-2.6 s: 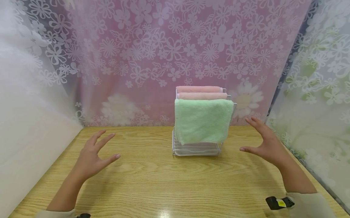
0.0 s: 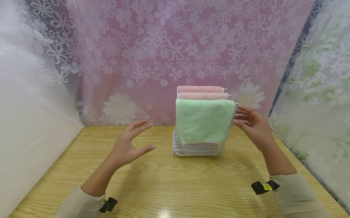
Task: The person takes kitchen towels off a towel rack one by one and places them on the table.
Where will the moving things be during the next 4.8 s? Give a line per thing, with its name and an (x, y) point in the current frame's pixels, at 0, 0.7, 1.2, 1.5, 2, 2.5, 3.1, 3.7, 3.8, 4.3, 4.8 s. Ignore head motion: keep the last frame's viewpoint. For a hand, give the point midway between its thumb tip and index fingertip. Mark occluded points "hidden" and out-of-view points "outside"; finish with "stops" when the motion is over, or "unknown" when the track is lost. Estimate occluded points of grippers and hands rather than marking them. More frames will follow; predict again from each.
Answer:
left hand: (157, 135) (168, 129) (175, 124) (179, 119) (185, 110) (192, 108) (201, 108) (210, 106) (211, 106) (214, 104) (216, 106)
right hand: (239, 114) (239, 105) stops

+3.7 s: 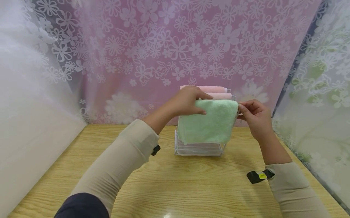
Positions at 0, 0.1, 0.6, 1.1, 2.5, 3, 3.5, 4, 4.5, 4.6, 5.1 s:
light green towel: (207, 121) (207, 121) (208, 121) (209, 122) (206, 119) (204, 121) (201, 123) (199, 125) (196, 125) (195, 126) (188, 130)
left hand: (213, 106) (214, 106) (217, 104) (219, 106) (214, 103) (211, 106) (208, 111) (203, 117) (195, 120) (193, 121) (185, 126)

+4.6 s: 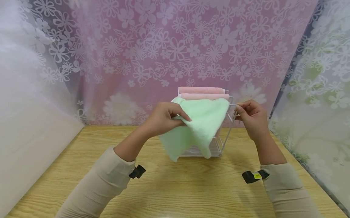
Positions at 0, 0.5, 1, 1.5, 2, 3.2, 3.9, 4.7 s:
light green towel: (194, 127) (186, 130) (172, 151) (161, 156) (146, 159) (138, 151) (144, 143) (149, 138)
left hand: (191, 122) (184, 127) (177, 133) (168, 139) (154, 142) (147, 134) (152, 125) (156, 120)

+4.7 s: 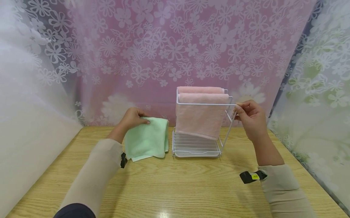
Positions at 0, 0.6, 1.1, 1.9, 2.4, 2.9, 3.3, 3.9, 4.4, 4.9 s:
left hand: (154, 120) (155, 127) (154, 127) (157, 127) (156, 128) (157, 126) (158, 124) (161, 122) (163, 120) (165, 117)

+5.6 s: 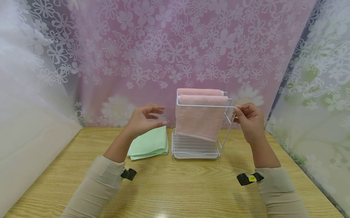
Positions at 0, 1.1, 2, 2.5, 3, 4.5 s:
left hand: (170, 115) (180, 110) (186, 105) (190, 102) (198, 100) (205, 97)

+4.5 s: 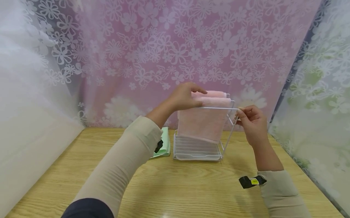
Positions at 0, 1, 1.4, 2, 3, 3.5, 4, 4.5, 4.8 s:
left hand: (208, 98) (212, 100) (213, 101) (212, 101) (214, 96) (215, 97) (216, 100) (214, 101) (212, 101)

